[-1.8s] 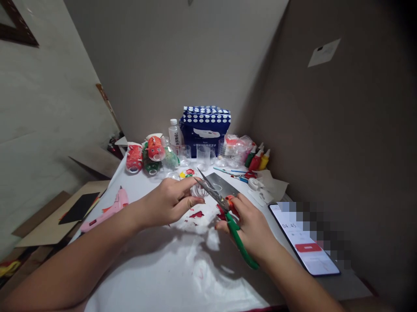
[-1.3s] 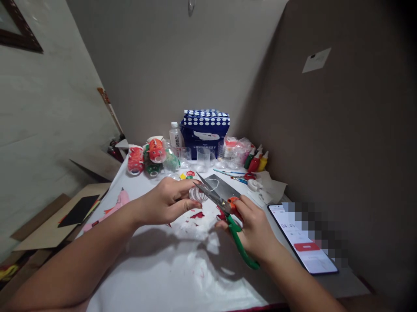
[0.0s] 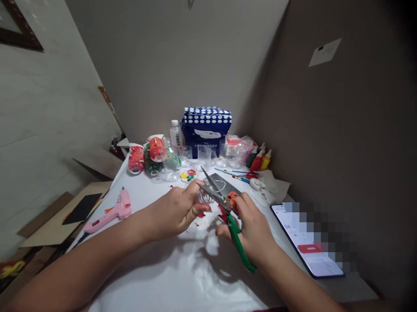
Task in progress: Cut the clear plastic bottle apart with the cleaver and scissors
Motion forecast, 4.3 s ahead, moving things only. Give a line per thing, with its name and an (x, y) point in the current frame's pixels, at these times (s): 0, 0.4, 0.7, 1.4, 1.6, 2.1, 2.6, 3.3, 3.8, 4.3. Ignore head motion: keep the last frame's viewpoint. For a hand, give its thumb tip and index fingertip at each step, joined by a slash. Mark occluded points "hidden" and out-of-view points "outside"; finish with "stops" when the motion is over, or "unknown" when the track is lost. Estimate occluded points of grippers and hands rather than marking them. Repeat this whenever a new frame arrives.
green and orange handled scissors: (228, 209) (228, 210) (230, 212) (221, 210) (221, 211) (228, 210) (230, 211) (220, 212) (228, 210) (230, 210)
clear plastic bottle neck piece: (202, 196) (203, 197) (198, 198) (194, 186) (195, 187) (200, 195) (199, 198) (194, 185) (202, 195) (201, 195)
left hand: (208, 207)/(205, 200) (207, 209)/(204, 204) (196, 207)/(193, 214) (198, 187)/(203, 184) (203, 191)/(204, 194) (206, 198)/(205, 204) (200, 201)/(192, 219) (198, 184)/(201, 193) (204, 195)/(208, 204) (203, 192)/(204, 207)
right hand: (214, 222)/(228, 211) (218, 222)/(233, 218) (218, 224)/(236, 222) (209, 225)/(225, 219) (207, 233)/(223, 215) (215, 225)/(230, 218) (218, 224)/(236, 221) (210, 227)/(222, 224) (214, 223)/(228, 214) (217, 222)/(233, 218)

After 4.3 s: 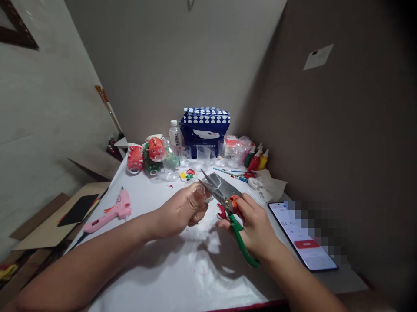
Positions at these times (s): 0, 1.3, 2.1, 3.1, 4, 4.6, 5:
green and orange handled scissors: (229, 208) (222, 206) (228, 206) (221, 206) (219, 206) (224, 209) (226, 204)
clear plastic bottle neck piece: (203, 193) (200, 185) (202, 191) (196, 180) (197, 181) (203, 191) (203, 190)
left hand: (204, 189)/(205, 204) (205, 184)/(205, 194) (207, 189)/(210, 201) (203, 180)/(201, 177) (207, 185)/(199, 175) (212, 198)/(208, 193) (211, 199)/(206, 201)
right hand: (217, 220)/(232, 216) (212, 226)/(223, 214) (218, 216)/(229, 213) (210, 216)/(228, 219) (209, 220)/(225, 220) (214, 228)/(222, 208) (216, 222)/(224, 206)

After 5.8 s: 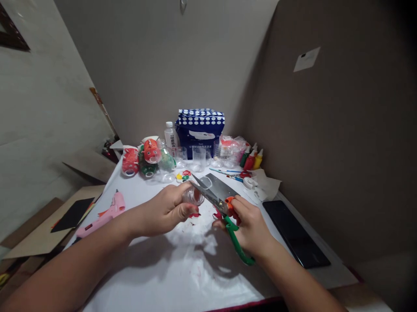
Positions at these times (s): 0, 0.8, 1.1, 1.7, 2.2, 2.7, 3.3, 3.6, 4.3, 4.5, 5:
green and orange handled scissors: (224, 210) (216, 206) (218, 207) (222, 208) (217, 209) (219, 206) stops
clear plastic bottle neck piece: (193, 196) (190, 189) (190, 191) (194, 194) (191, 186) (197, 194) (195, 193) (194, 191) (196, 192) (197, 194) (194, 191)
left hand: (198, 205)/(195, 207) (196, 192)/(193, 196) (197, 196)/(192, 200) (197, 199)/(190, 205) (197, 189)/(197, 186) (205, 197)/(207, 194) (201, 196)/(202, 201) (200, 194)/(200, 203) (204, 197)/(211, 199) (205, 198)/(207, 208) (199, 194)/(200, 201)
right hand: (213, 219)/(230, 220) (203, 229)/(218, 210) (203, 226)/(219, 209) (212, 219)/(229, 218) (205, 220)/(223, 221) (206, 223)/(221, 211) (211, 219)/(225, 216) (210, 220)/(226, 219) (208, 228)/(217, 208) (209, 222)/(222, 213) (211, 219)/(229, 218)

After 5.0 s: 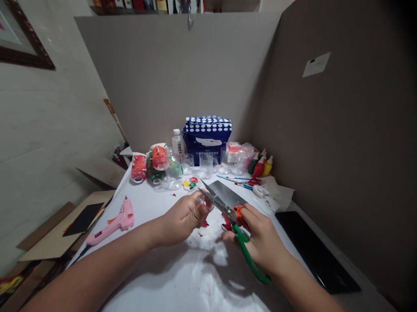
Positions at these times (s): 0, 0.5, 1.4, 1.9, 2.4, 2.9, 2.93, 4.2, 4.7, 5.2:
green and orange handled scissors: (233, 218) (224, 218) (231, 218) (231, 221) (225, 220) (230, 218) (231, 218) (224, 218) (230, 217) (232, 220)
clear plastic bottle neck piece: (204, 202) (198, 195) (206, 206) (203, 199) (200, 198) (204, 205) (204, 205) (197, 194) (205, 206) (203, 208)
left hand: (210, 205)/(210, 212) (210, 198)/(209, 194) (218, 209)/(205, 228) (208, 199)/(207, 208) (212, 202)/(209, 203) (216, 209)/(212, 221) (216, 210)/(211, 223) (208, 197)/(205, 196) (215, 213)/(216, 207) (216, 215)/(215, 222)
right hand: (222, 231)/(240, 230) (214, 230)/(229, 229) (219, 234)/(234, 224) (218, 231)/(236, 233) (215, 239)/(228, 230) (218, 236)/(231, 223) (217, 236)/(231, 223) (214, 236)/(230, 232) (215, 237)/(229, 221) (219, 237)/(234, 230)

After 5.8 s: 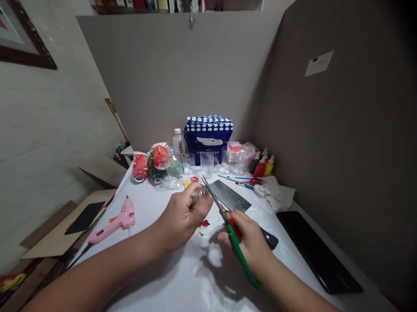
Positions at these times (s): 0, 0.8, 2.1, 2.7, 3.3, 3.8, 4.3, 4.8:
clear plastic bottle neck piece: (201, 195) (207, 204) (198, 192) (206, 206) (200, 205) (199, 196) (206, 205) (206, 202)
left hand: (213, 200)/(207, 203) (218, 210)/(220, 205) (209, 194)/(207, 195) (218, 212)/(219, 210) (213, 207)/(204, 220) (211, 200)/(209, 203) (216, 210)/(214, 216) (213, 210)/(214, 209)
right hand: (215, 231)/(232, 234) (218, 232)/(232, 219) (215, 232)/(229, 229) (221, 228)/(234, 219) (223, 231)/(238, 233) (214, 238)/(227, 224) (222, 228)/(235, 223) (220, 232)/(236, 231)

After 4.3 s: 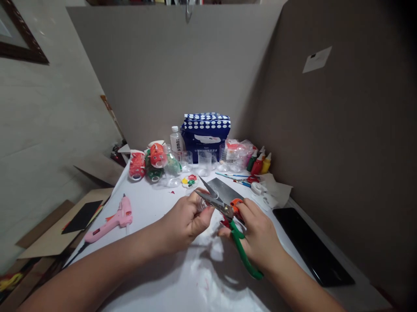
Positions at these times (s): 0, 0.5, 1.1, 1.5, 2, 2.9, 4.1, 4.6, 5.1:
clear plastic bottle neck piece: (203, 203) (203, 200) (204, 203) (205, 205) (199, 198) (206, 202) (206, 201) (204, 201) (199, 191)
left hand: (213, 207)/(211, 214) (210, 208)/(211, 207) (213, 210)/(210, 213) (212, 212)/(211, 214) (208, 201)/(203, 206) (217, 207)/(207, 227) (215, 205)/(222, 201) (212, 208)/(205, 221) (208, 194)/(208, 193)
right hand: (219, 226)/(232, 220) (217, 229)/(233, 229) (215, 231)/(228, 214) (220, 228)/(235, 221) (216, 228)/(229, 231) (219, 226)/(231, 219) (216, 232)/(227, 215) (221, 226)/(235, 224) (215, 225)/(227, 225)

